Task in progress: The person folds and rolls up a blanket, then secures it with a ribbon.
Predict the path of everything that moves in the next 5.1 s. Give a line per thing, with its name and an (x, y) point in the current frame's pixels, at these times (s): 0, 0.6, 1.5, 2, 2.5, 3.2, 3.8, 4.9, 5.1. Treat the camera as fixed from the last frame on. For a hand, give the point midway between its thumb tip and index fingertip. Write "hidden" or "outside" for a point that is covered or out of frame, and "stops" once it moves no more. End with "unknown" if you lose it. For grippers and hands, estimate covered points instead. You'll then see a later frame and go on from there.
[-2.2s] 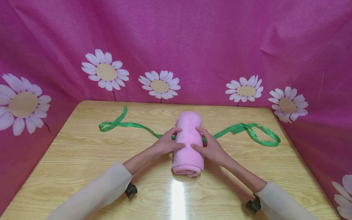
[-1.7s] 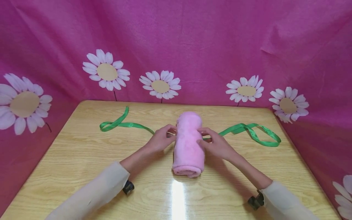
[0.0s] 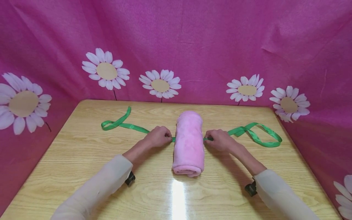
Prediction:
left hand: (174, 139) (166, 137) (153, 122) (148, 113) (142, 101) (132, 88) (132, 82) (139, 79) (141, 79)
right hand: (207, 140) (215, 139) (234, 133) (242, 128) (252, 125) (267, 113) (273, 112) unknown

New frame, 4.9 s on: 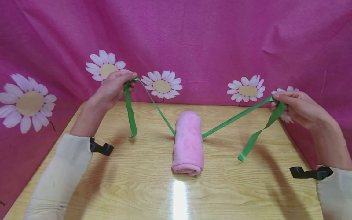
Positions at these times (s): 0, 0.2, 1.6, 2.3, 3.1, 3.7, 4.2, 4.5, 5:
green satin ribbon: (205, 135) (205, 135) (203, 132) (195, 127) (190, 129) (175, 134) (184, 132) stops
left hand: (141, 79) (143, 79) (144, 82) (145, 83) (143, 82) (144, 81) (149, 81) (157, 84) (172, 95)

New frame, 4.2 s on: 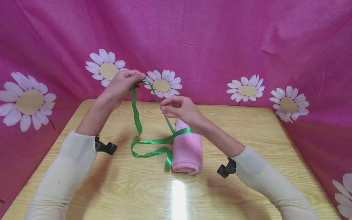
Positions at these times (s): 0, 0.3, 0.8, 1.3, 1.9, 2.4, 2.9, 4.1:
left hand: (149, 81) (157, 84) (172, 94) (169, 96) (163, 100) (160, 109) (161, 115) (169, 133)
right hand: (164, 107) (168, 92) (176, 91) (196, 88) (231, 86) (250, 102) unknown

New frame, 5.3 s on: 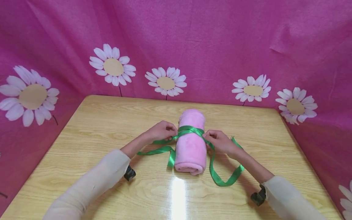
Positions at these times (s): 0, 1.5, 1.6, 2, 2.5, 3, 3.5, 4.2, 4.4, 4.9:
left hand: (179, 134) (178, 128) (178, 128) (179, 128) (181, 129) (185, 129) stops
right hand: (206, 138) (200, 135) (200, 135) (201, 133) (199, 130) stops

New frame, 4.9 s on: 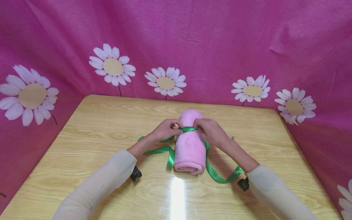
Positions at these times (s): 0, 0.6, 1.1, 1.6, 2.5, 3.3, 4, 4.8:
green satin ribbon: (188, 129) (190, 127) (190, 127) (191, 126) (195, 126) (195, 127) stops
right hand: (198, 128) (197, 126) (199, 123) (200, 126) (220, 119) (253, 113) (265, 128) (259, 138)

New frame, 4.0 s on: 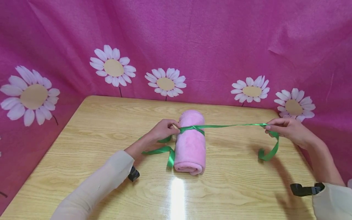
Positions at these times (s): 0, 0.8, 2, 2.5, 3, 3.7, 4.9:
left hand: (183, 129) (179, 130) (168, 126) (166, 125) (168, 129) (177, 129) (178, 134)
right hand: (264, 128) (258, 138) (260, 139) (261, 139) (250, 141) (227, 139) (215, 143)

